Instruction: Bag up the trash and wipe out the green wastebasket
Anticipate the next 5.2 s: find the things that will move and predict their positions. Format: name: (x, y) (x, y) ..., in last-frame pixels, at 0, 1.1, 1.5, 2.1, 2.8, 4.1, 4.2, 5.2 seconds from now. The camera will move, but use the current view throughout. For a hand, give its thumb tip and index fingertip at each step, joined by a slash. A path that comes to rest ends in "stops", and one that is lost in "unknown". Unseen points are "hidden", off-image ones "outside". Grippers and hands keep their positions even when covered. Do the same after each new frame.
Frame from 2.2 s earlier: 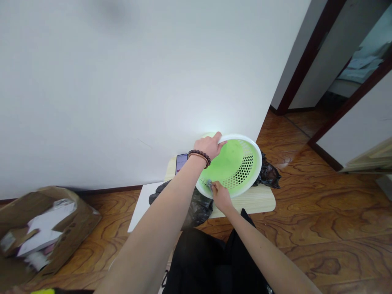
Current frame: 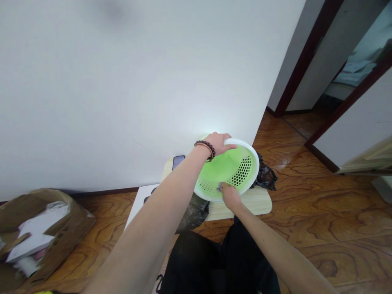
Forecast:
small gray wiping cloth: (219, 187) (226, 186) (231, 179) (220, 187) (223, 187) stops
left hand: (238, 147)/(230, 138) (232, 145)/(219, 143) (222, 146)/(220, 136) (224, 148)/(221, 147) (227, 150)/(224, 149) (220, 141)/(218, 141) stops
right hand: (223, 188)/(221, 188) (229, 188)/(227, 187) (235, 182)/(233, 182) (225, 188)/(223, 189) (227, 188)/(225, 189) (228, 186)/(226, 185) (227, 186)/(227, 187) (230, 188)/(225, 187)

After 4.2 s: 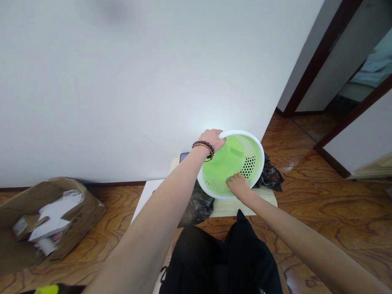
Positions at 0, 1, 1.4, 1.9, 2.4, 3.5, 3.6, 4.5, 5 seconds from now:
small gray wiping cloth: (228, 181) (228, 182) (208, 180) (213, 185) (230, 186) (207, 182) (203, 179) (211, 179) (228, 171)
left hand: (225, 139)/(223, 139) (227, 139)/(224, 138) (226, 139)/(224, 138) (228, 141)/(226, 141) (229, 144)/(227, 143) stops
right hand: (231, 184)/(231, 185) (233, 186)/(229, 185) (214, 185)/(206, 180) (220, 187)/(214, 184) (234, 190)/(229, 187) (212, 183)/(207, 180) (206, 181)/(200, 176) (216, 178)/(212, 177) (229, 174)/(229, 168)

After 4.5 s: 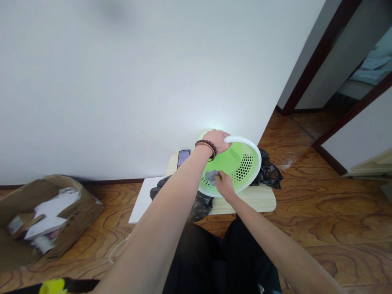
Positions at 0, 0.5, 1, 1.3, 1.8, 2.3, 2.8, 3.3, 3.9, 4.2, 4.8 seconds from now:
green wastebasket with white rim: (230, 166) (229, 164) (229, 166) (230, 164) (229, 164) (230, 164) (229, 166) (230, 165) (226, 166) (227, 165) (223, 170)
small gray wiping cloth: (211, 176) (229, 168) (220, 181) (230, 176) (208, 180) (233, 175) (213, 181) (207, 179) (228, 182) (237, 177) (236, 173)
left hand: (231, 143)/(229, 143) (231, 143)/(229, 142) (232, 143)/(230, 142) (232, 143)/(231, 141) (232, 144)/(231, 141) (233, 143)/(230, 142) (231, 144)/(229, 142) (230, 144)/(228, 143) (216, 149)/(214, 141) (210, 139)/(212, 121) (216, 144)/(235, 131)
right hand: (217, 175)/(212, 175) (230, 171)/(230, 166) (226, 189)/(219, 183) (233, 183)/(231, 182) (213, 181)/(211, 183) (235, 182)/(233, 181) (218, 186)/(213, 182) (211, 185)/(208, 183) (230, 187)/(228, 185) (238, 183)/(237, 183) (237, 181)/(236, 181)

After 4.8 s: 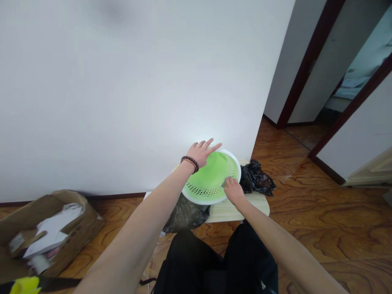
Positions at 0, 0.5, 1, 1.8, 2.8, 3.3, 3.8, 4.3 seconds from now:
small gray wiping cloth: (227, 180) (226, 176) (232, 168) (211, 187) (213, 188) (216, 174) (221, 181) (218, 189)
left hand: (205, 154)/(219, 144) (219, 149)/(216, 147) (214, 148)/(217, 140) (213, 149)/(214, 148) (210, 153)/(214, 150) stops
right hand: (227, 187)/(227, 187) (228, 179)/(228, 178) (232, 174)/(231, 173) (215, 190)/(211, 187) (216, 188)/(215, 189) (220, 175)/(218, 173) (223, 185)/(222, 184) (218, 196)/(218, 195)

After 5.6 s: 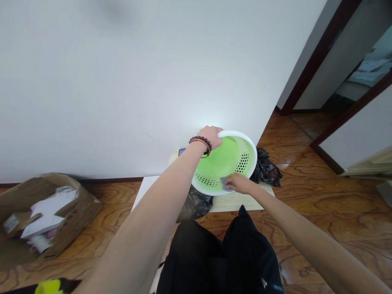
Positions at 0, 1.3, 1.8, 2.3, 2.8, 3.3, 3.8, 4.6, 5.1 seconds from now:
small gray wiping cloth: (226, 182) (225, 181) (229, 169) (212, 181) (218, 182) (226, 182) (229, 175) (228, 173) (222, 176)
left hand: (218, 139)/(223, 137) (218, 140)/(223, 138) (218, 139)/(222, 138) (222, 142)/(225, 138) (224, 138)/(226, 137) (220, 136)/(221, 128) (227, 136)/(230, 124) (233, 131)/(240, 123) (232, 132)/(236, 122)
right hand: (227, 186)/(225, 186) (228, 185)/(226, 182) (232, 171)/(231, 171) (213, 180)/(212, 181) (224, 183)/(220, 182) (226, 182)/(227, 179) (235, 178)/(230, 175) (234, 176)/(229, 174) (226, 178)/(223, 176)

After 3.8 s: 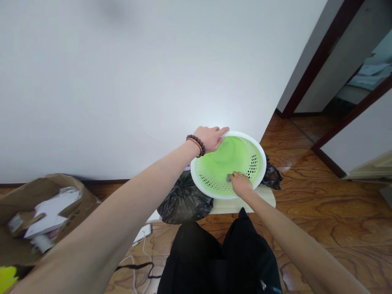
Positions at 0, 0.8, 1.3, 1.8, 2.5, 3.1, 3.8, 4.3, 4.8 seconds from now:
small gray wiping cloth: (229, 177) (228, 175) (222, 179) (233, 168) (219, 182) (218, 183) (223, 182) (230, 174) (229, 176)
left hand: (226, 139)/(229, 129) (232, 135)/(239, 127) (231, 136)/(236, 126) (227, 140)/(236, 130) (226, 140)/(231, 133) stops
right hand: (235, 180)/(230, 178) (234, 178)/(229, 176) (226, 181)/(223, 178) (234, 169)/(233, 167) (225, 184)/(222, 183) (225, 185)/(221, 184) (227, 183)/(224, 183) (232, 179)/(231, 180) (235, 179)/(228, 178)

